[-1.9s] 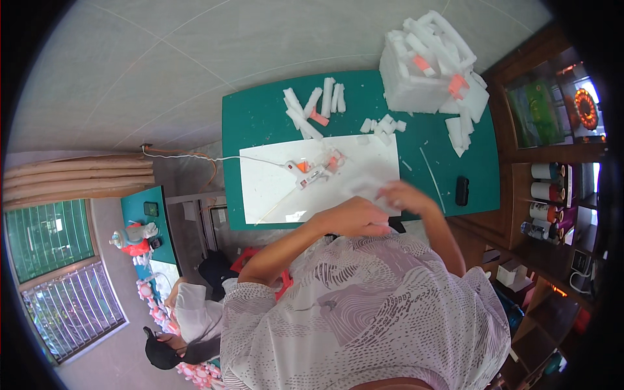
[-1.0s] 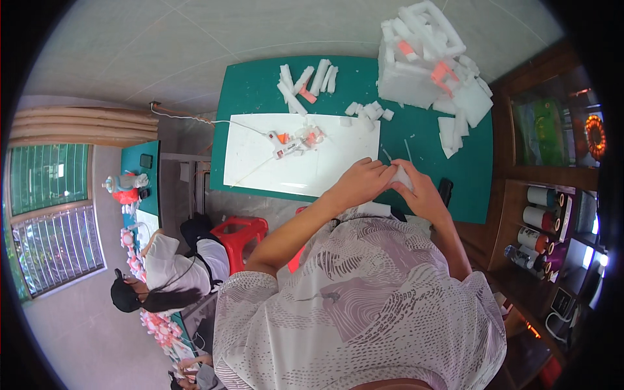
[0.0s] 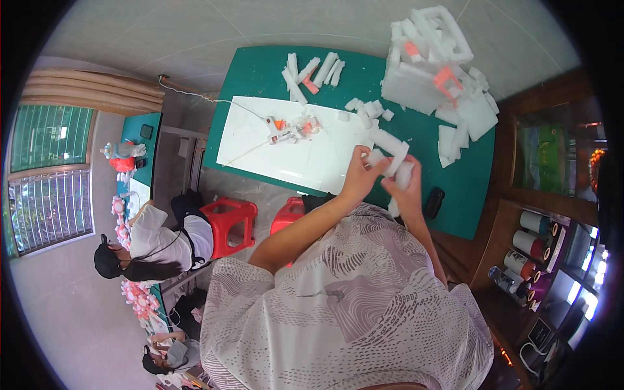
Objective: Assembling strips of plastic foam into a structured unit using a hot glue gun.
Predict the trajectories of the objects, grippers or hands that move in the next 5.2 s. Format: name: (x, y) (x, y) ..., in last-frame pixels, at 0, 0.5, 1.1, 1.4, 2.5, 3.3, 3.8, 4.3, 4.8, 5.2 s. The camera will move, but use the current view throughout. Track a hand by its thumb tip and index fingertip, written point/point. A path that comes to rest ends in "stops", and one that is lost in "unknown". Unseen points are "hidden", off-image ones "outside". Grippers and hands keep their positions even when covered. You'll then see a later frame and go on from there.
white jointed foam strips: (392, 153) (379, 146) (323, 112) (322, 126) (382, 170) hidden hidden hidden hidden hidden
white rectangular foam frame: (442, 35) (442, 35) (442, 35) (442, 35) (442, 35) (442, 35) (447, 40) (452, 58) (409, 146) (384, 142)
small pink foam frame: (448, 83) (448, 83) (448, 83) (448, 83) (448, 83) (448, 83) (448, 83) (422, 109) (399, 159) (399, 159)
left hand: (380, 160)/(370, 151) (328, 132)/(330, 128) (292, 110)/(292, 102) (308, 130)/(303, 119) (361, 138)/(364, 128) (306, 78)/(297, 62) (292, 123)/(291, 114) (337, 133)/(337, 110) (389, 180)/(390, 157) (366, 189)/(364, 170)
right hand: (385, 182)/(403, 155) (384, 148)/(395, 134) (333, 131)/(341, 112) (317, 135)/(321, 116) (382, 149)/(388, 146) (393, 119)/(412, 103) (470, 61)/(480, 65) (458, 102)/(461, 91) (397, 175)/(405, 159) (379, 172)/(387, 162)

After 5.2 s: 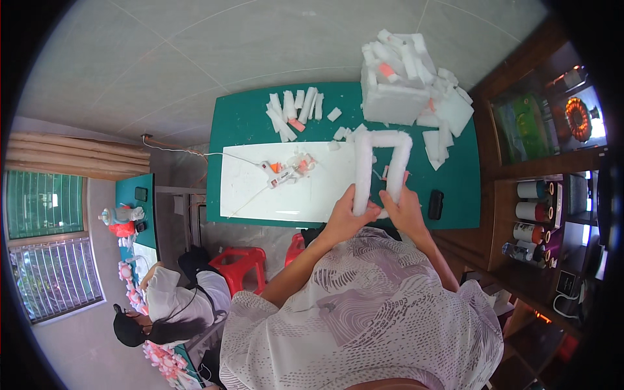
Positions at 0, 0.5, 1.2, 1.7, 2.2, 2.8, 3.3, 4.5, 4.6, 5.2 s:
white rectangular foam frame: (381, 166) (336, 158) (330, 181) (373, 222) (393, 155) (351, 179) (360, 155) (416, 206) (404, 204) (314, 137)
left hand: (376, 212)/(369, 196) (300, 215)/(297, 196) (331, 189)/(331, 157) (357, 224)/(369, 207) (326, 125)/(329, 119) (320, 176)/(322, 177) (231, 153)/(232, 148) (348, 142)/(348, 132) (357, 150)/(357, 136) (319, 162)/(309, 144)
right hand: (384, 194)/(388, 183) (402, 191)/(405, 177) (344, 195)/(343, 157) (382, 229)/(374, 206) (429, 205)/(443, 167) (340, 197)/(347, 173) (342, 179)/(364, 154) (409, 205)/(412, 195) (398, 202)/(402, 191) (313, 165)/(321, 142)

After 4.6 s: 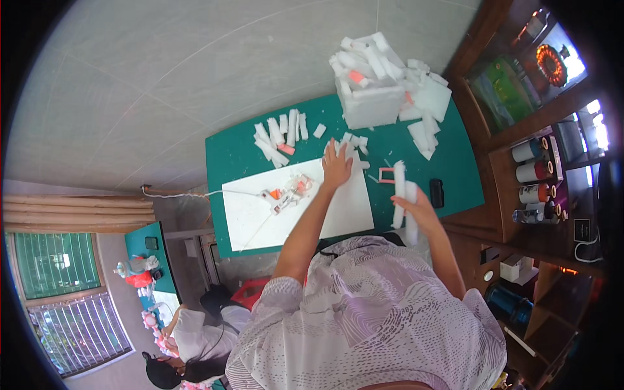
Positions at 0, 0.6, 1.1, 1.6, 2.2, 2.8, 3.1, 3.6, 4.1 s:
white rectangular foam frame: (404, 200) (305, 157) (252, 152) stops
thin white jointed foam strips: hidden hidden (369, 41) (393, 38) (402, 180) (349, 215) (324, 214) (281, 218) (268, 192)
left hand: (350, 160)/(346, 146) (315, 179)/(303, 164) (259, 156)/(243, 151) (252, 172)/(239, 165) (392, 196)/(399, 168) (324, 222)/(335, 204) (319, 234)/(319, 205) (295, 232)/(292, 226) (243, 182)/(251, 180)
right hand: (398, 199)/(400, 189) (309, 183)/(313, 159) (369, 110)/(374, 92) (393, 47)/(401, 31) (402, 187)/(401, 166) (368, 209)/(365, 202) (329, 212)/(333, 207) (376, 158)/(366, 165) (301, 189)/(296, 182)

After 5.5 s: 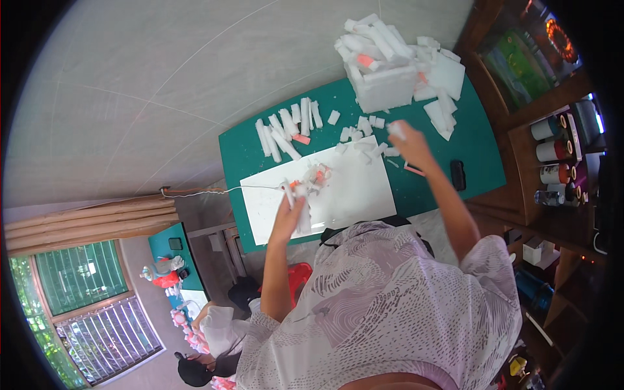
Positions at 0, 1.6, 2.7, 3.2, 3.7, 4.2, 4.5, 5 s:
white jointed foam strips: (390, 39) (442, 67) (377, 210) (277, 185) (268, 183) (260, 178) (279, 176) (320, 182)
left hand: (306, 200)/(304, 191) (338, 168)/(327, 151) (379, 213)/(378, 185) (266, 161)/(275, 156) (259, 161)/(267, 156) (244, 156)/(252, 149) (263, 153)/(272, 146) (325, 167)/(321, 160)
right hand: (395, 137)/(398, 126) (471, 118)/(480, 101) (392, 160)/(387, 162) (312, 192)/(310, 177) (288, 205)/(292, 184) (312, 191)/(312, 177) (316, 196)/(313, 183) (377, 172)/(375, 166)

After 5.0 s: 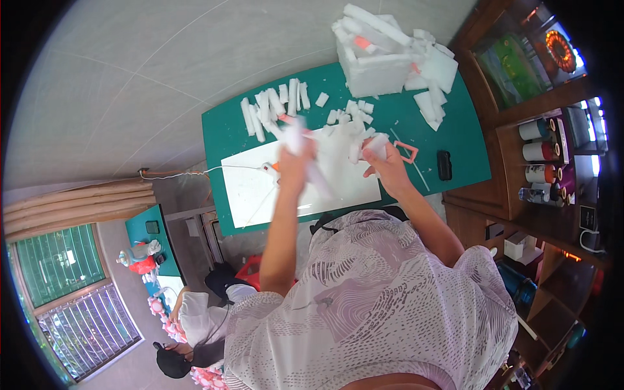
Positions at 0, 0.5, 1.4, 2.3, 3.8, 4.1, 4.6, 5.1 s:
white jointed foam strips: (306, 159) (324, 151) (290, 149) (273, 116) hidden hidden hidden hidden
long white jointed foam strips: (376, 24) (376, 24) (376, 24) (376, 24) (315, 195) (256, 168) (294, 162) (297, 167)
long white foam strip: hidden hidden hidden hidden hidden hidden (342, 159) (388, 132)
left hand: (312, 144)/(308, 136) (337, 139)/(330, 141) (292, 142)/(294, 141) (270, 168)/(266, 166) (302, 200)/(298, 189) (269, 175)/(263, 175) (305, 147)/(305, 150) (278, 147)/(287, 154)
right hand: (366, 150)/(363, 145) (398, 136)/(395, 137) (362, 116)/(371, 112) (405, 92)/(410, 81) (334, 199)/(340, 174) (358, 156)/(362, 149) (352, 164)/(347, 147) (367, 175)/(371, 171)

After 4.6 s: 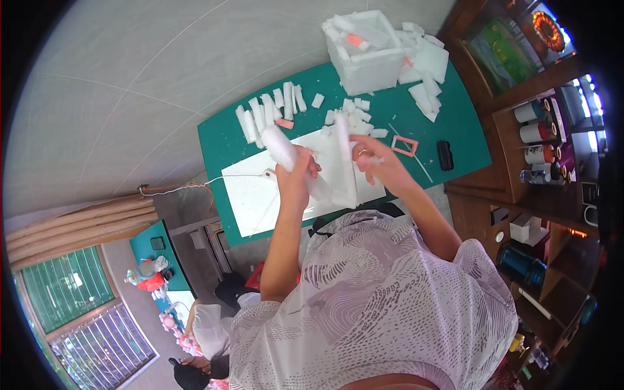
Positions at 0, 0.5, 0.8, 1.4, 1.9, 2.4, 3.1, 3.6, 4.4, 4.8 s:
long white jointed foam strips: (297, 166) (304, 171) (301, 169) (297, 176) (263, 158) (214, 177) (241, 203) (281, 166) (270, 116) (292, 106)
long white foam strip: (345, 159) (387, 128) (418, 124) (340, 131) (325, 134) (391, 97) (361, 106) (286, 161) (276, 115) (311, 111)
left hand: (308, 150)/(308, 154) (280, 153)/(290, 159) (260, 159)/(270, 164) (280, 161)/(286, 166) (250, 143)/(254, 151) (205, 169)/(208, 172) (238, 191)/(242, 192) (280, 154)/(280, 155) (279, 113)/(264, 107) (277, 140)/(262, 131)
right hand: (356, 164)/(349, 147) (372, 173)/(374, 168) (393, 152)/(395, 149) (338, 176)/(333, 158) (304, 173)/(306, 164) (372, 128)/(378, 127) (361, 135)/(368, 125) (343, 176)/(344, 156) (356, 127)/(363, 111) (376, 70)/(384, 54)

